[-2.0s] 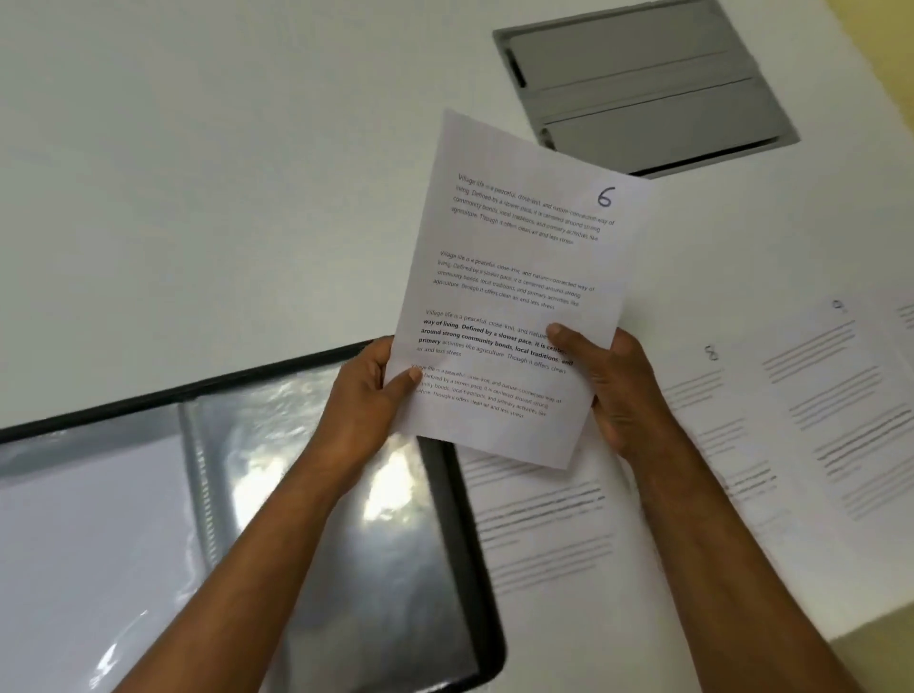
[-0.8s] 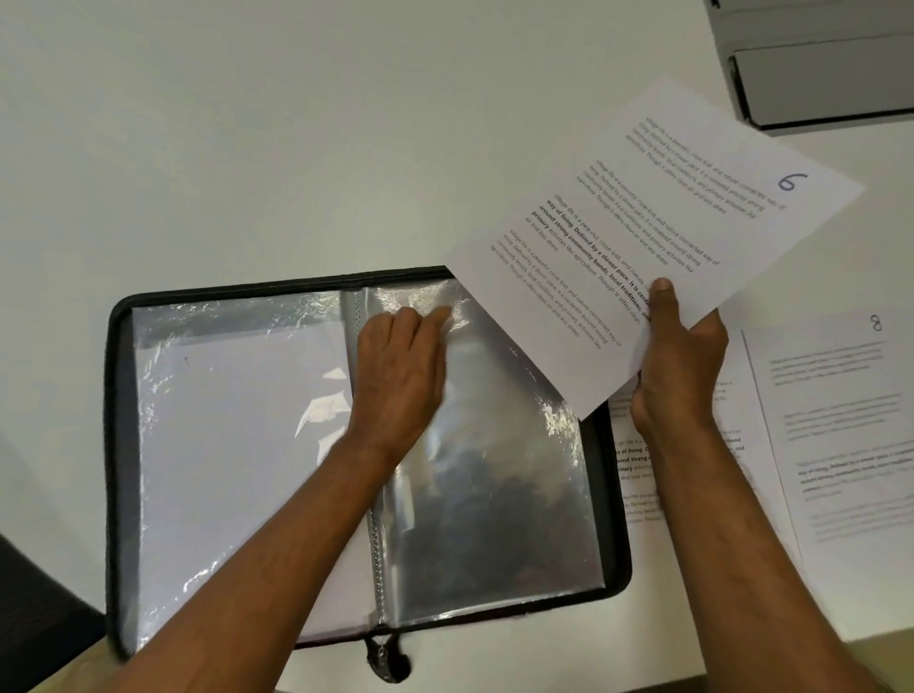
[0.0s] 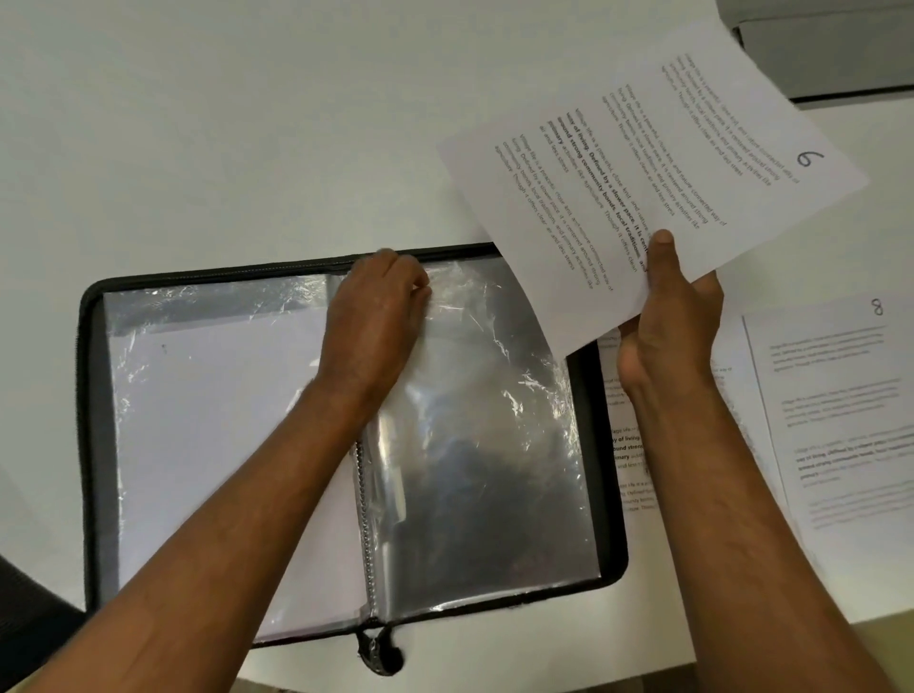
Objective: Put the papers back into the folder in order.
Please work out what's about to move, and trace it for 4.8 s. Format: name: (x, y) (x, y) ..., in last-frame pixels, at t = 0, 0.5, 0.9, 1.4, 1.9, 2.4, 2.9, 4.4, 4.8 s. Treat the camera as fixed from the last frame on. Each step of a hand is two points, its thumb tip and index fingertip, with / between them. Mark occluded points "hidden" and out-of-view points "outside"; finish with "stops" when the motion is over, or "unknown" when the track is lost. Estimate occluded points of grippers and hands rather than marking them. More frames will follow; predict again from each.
printed sheet numbered 6: (643, 186) (637, 105) (554, 94) (476, 116) (484, 133) (482, 134) (480, 135) (452, 270) (457, 307)
left hand: (419, 290)/(417, 289) (424, 294)/(425, 303) (425, 288)/(429, 294) (426, 259)/(431, 268) (393, 259)/(398, 268) (354, 231)/(360, 219) (364, 240)/(364, 242) (378, 231)/(370, 250) (372, 233)/(358, 256)
right hand: (653, 234)/(665, 223) (604, 182)/(631, 167) (540, 171)/(565, 151) (519, 190)/(527, 161) (520, 198)/(521, 172) (523, 196)/(519, 168) (526, 189)/(523, 161) (505, 204)/(493, 196) (508, 227)/(496, 220)

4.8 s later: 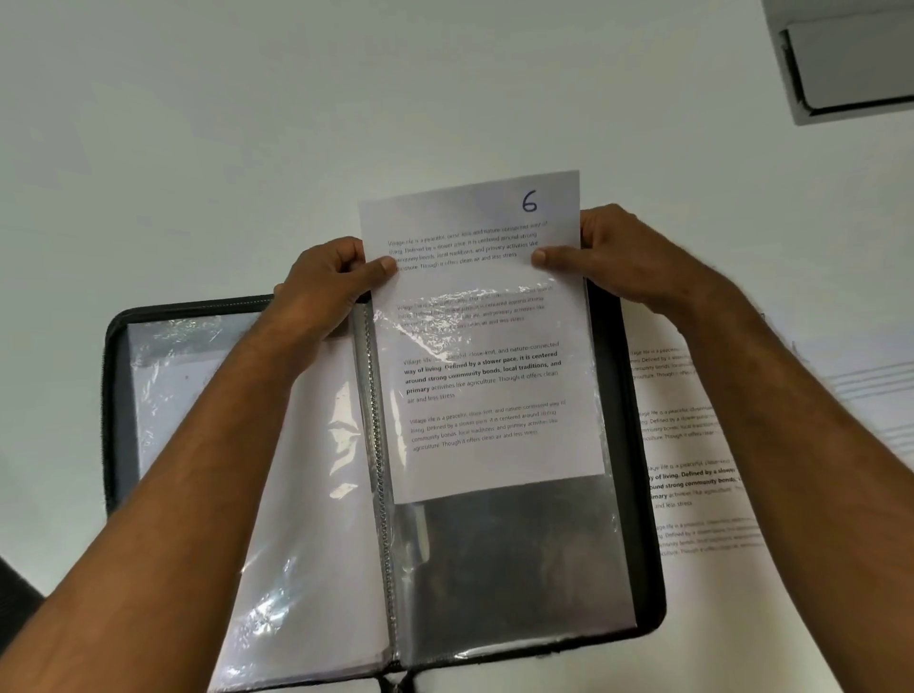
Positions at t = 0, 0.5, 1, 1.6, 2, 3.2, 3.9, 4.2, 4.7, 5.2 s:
printed sheet numbered 6: (483, 336) (487, 366) (495, 399) (496, 467) (498, 478) (392, 549) (279, 515) (249, 510) stops
clear plastic sleeve: (500, 463) (500, 463) (500, 463) (500, 463) (500, 463) (389, 543) (274, 502) (249, 492) stops
left hand: (394, 261)/(380, 283) (402, 277)/(396, 278) (395, 277)/(405, 264) (407, 273)/(403, 280) (399, 266)/(403, 278) (308, 413)/(323, 390) (226, 455)/(151, 414) (291, 468)/(218, 397) (482, 436)/(470, 373) (639, 424)/(633, 352)
right hand: (537, 253)/(524, 246) (537, 233)/(535, 233) (526, 255)/(513, 228) (523, 297)/(510, 312) (540, 303)/(525, 261) (398, 472)/(354, 477) (338, 551)/(320, 505) (438, 491)/(422, 436) (572, 424)/(577, 370) (718, 345)/(809, 294)

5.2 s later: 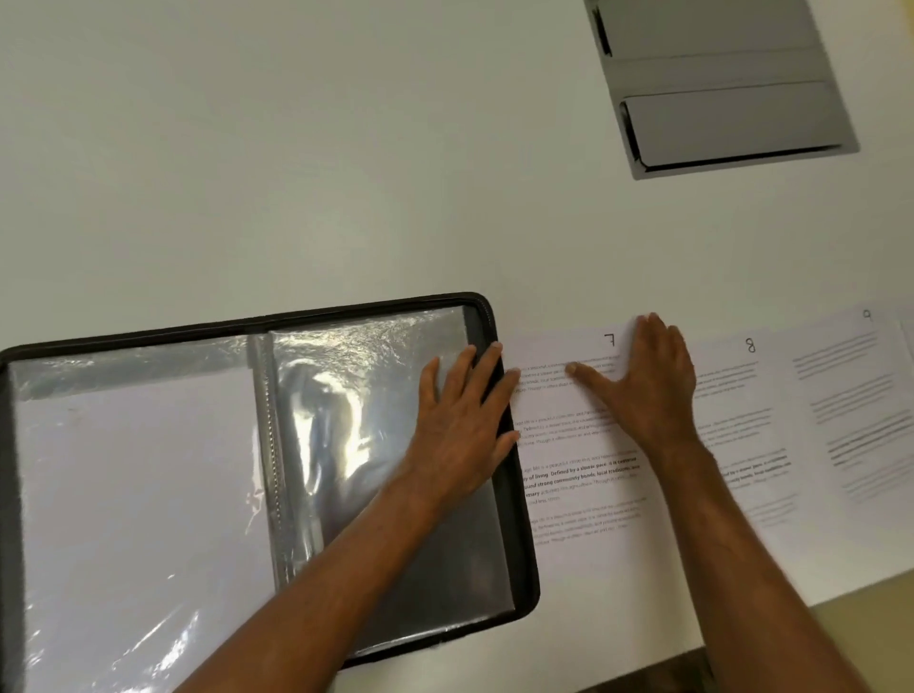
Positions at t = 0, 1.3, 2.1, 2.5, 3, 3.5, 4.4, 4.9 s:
printed sheet numbered 7: (578, 446) (591, 451) (633, 391) (592, 377) (475, 311) (450, 296) (504, 209) (504, 158)
left hand: (512, 433)/(506, 370) (521, 429)/(509, 367) (513, 371)/(495, 331) (459, 380)/(464, 363) (376, 355)/(389, 347) (313, 360)/(317, 334) (316, 391)/(327, 380) (330, 356)/(340, 323)
right hand: (573, 362)/(644, 318) (609, 417)/(624, 407) (693, 361)/(695, 354) (644, 331)/(646, 319) (520, 315)/(524, 300) (483, 352)/(487, 335) (496, 283)/(499, 273) (477, 239)/(492, 227)

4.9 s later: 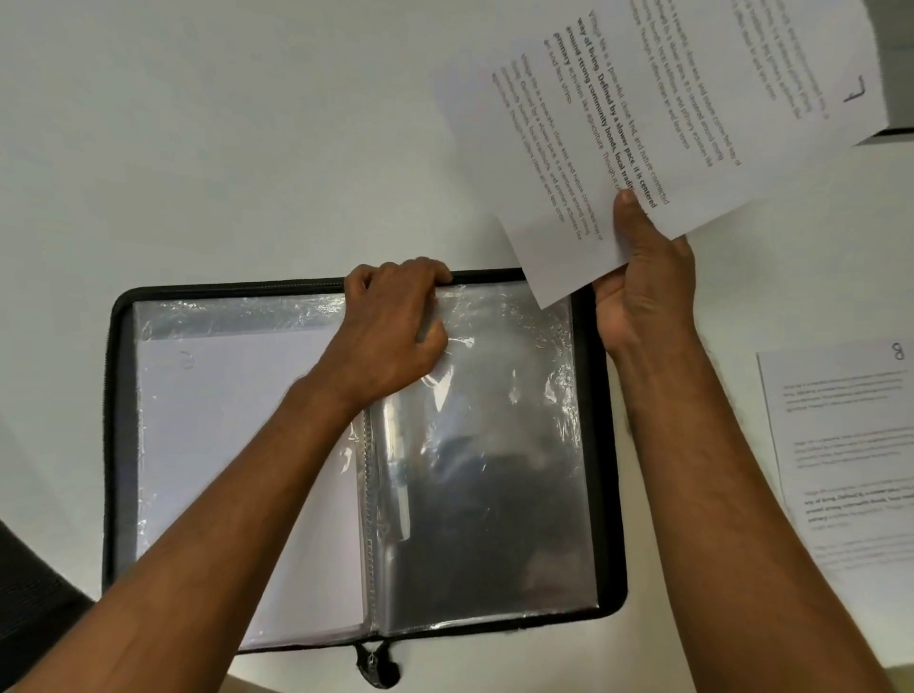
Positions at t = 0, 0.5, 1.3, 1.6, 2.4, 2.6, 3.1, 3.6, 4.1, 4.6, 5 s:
printed sheet numbered 7: (650, 111) (602, 100) (508, 162) (505, 161) (471, 244) (472, 260) (476, 318) (474, 364) (478, 393) (478, 444) (477, 467)
left hand: (433, 320)/(445, 286) (444, 306)/(450, 310) (438, 288)/(441, 292) (415, 293)/(409, 292) (375, 253)/(374, 269) (380, 255)/(382, 267) (387, 264)/(386, 277) (381, 257)/(370, 268) (388, 274)/(393, 252) (425, 300)/(406, 306) (426, 312)/(408, 308)
right hand: (606, 203)/(617, 193) (562, 194)/(583, 174) (535, 239)/(538, 208) (536, 241)/(538, 207) (524, 249)/(517, 234) (527, 233)/(522, 227) (523, 227)/(517, 223) (517, 251)/(510, 246) (521, 265)/(502, 254) (508, 285)/(507, 302) (495, 323)/(510, 321)

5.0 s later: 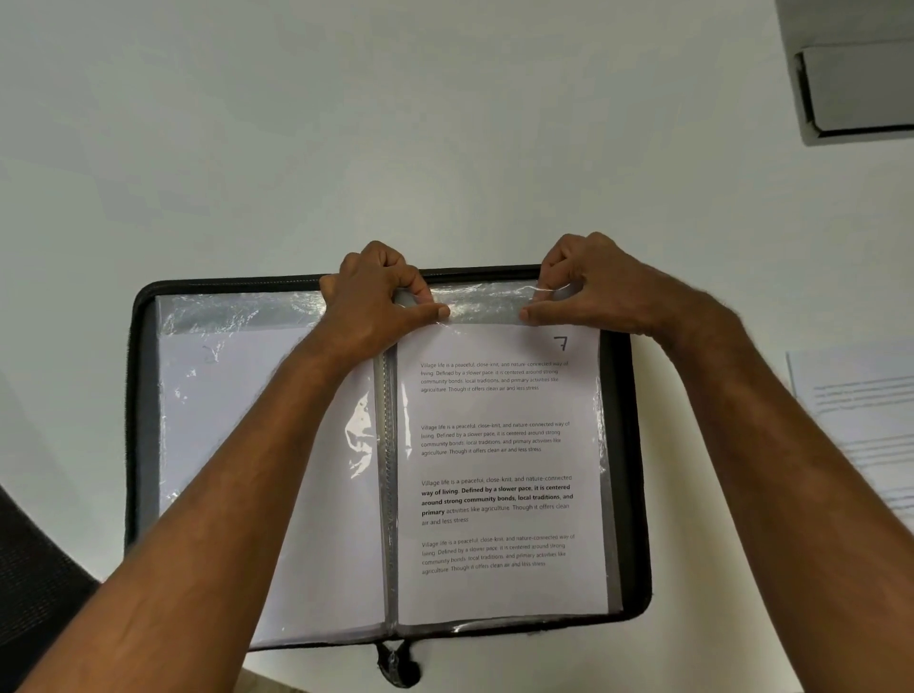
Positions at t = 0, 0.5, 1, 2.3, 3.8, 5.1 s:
printed sheet numbered 6: (263, 477) (263, 477) (263, 477) (297, 469) (273, 470) (273, 470)
printed sheet numbered 8: (864, 421) (864, 421) (864, 421) (864, 421) outside outside
clear plastic sleeve: (501, 451) (501, 451) (502, 449) (301, 448) (274, 454) (274, 454)
left hand: (449, 308)/(430, 304) (443, 313)/(427, 302) (442, 385)/(415, 304) (209, 463)/(195, 463) (841, 432)/(812, 359) (692, 462)/(708, 441)
right hand: (521, 320)/(535, 318) (562, 314)/(599, 253) (581, 447)/(591, 425) (321, 545)/(321, 495) (896, 537)/outside (866, 489)/(888, 456)

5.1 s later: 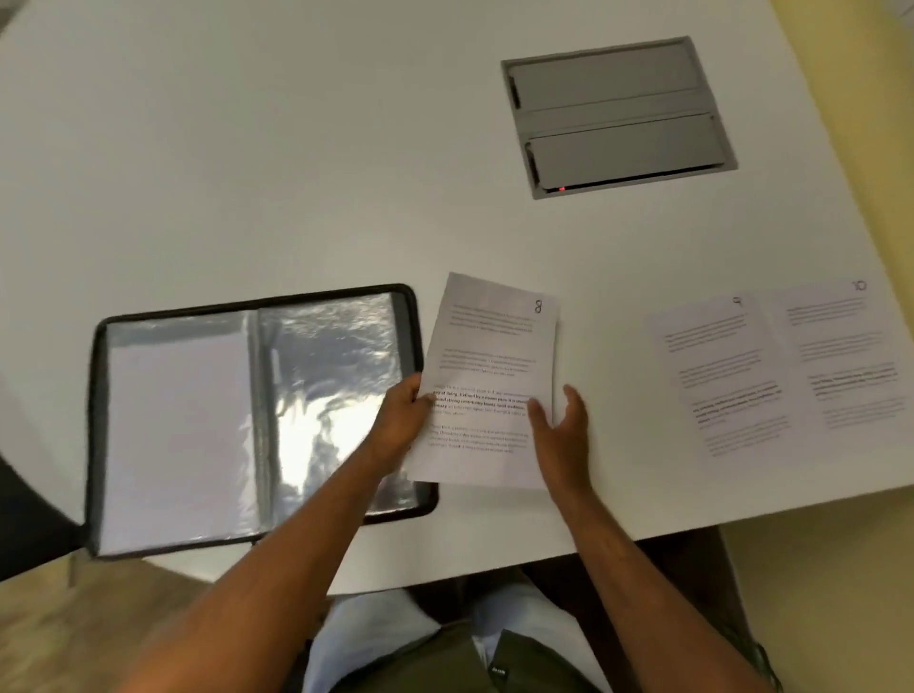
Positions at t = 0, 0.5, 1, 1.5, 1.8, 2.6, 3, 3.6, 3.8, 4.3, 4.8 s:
printed sheet numbered 8: (486, 381) (336, 389) (301, 362) (314, 346) (328, 306) (390, 239) (366, 201) (312, 204) (299, 212) (298, 218) (285, 216)
clear plastic sleeve: (336, 404) (336, 404) (336, 404) (329, 423) (327, 419) (331, 406) stops
left hand: (430, 396)/(443, 384) (318, 393)/(332, 380) (285, 348)/(289, 321) (290, 355)/(294, 343) (289, 343)/(292, 341) (307, 311)/(310, 318) (306, 314)/(311, 322) (305, 304)/(310, 310) (304, 303)/(310, 307) (291, 299)/(290, 306) (267, 281)/(262, 281)
right hand: (533, 403)/(567, 387) (414, 390)/(419, 382) (384, 374)/(394, 363) (392, 364)/(407, 352) (400, 333)/(417, 317) (425, 285)/(446, 282) (398, 248)/(417, 250) (366, 249)/(377, 240) (362, 254)/(369, 241) stops

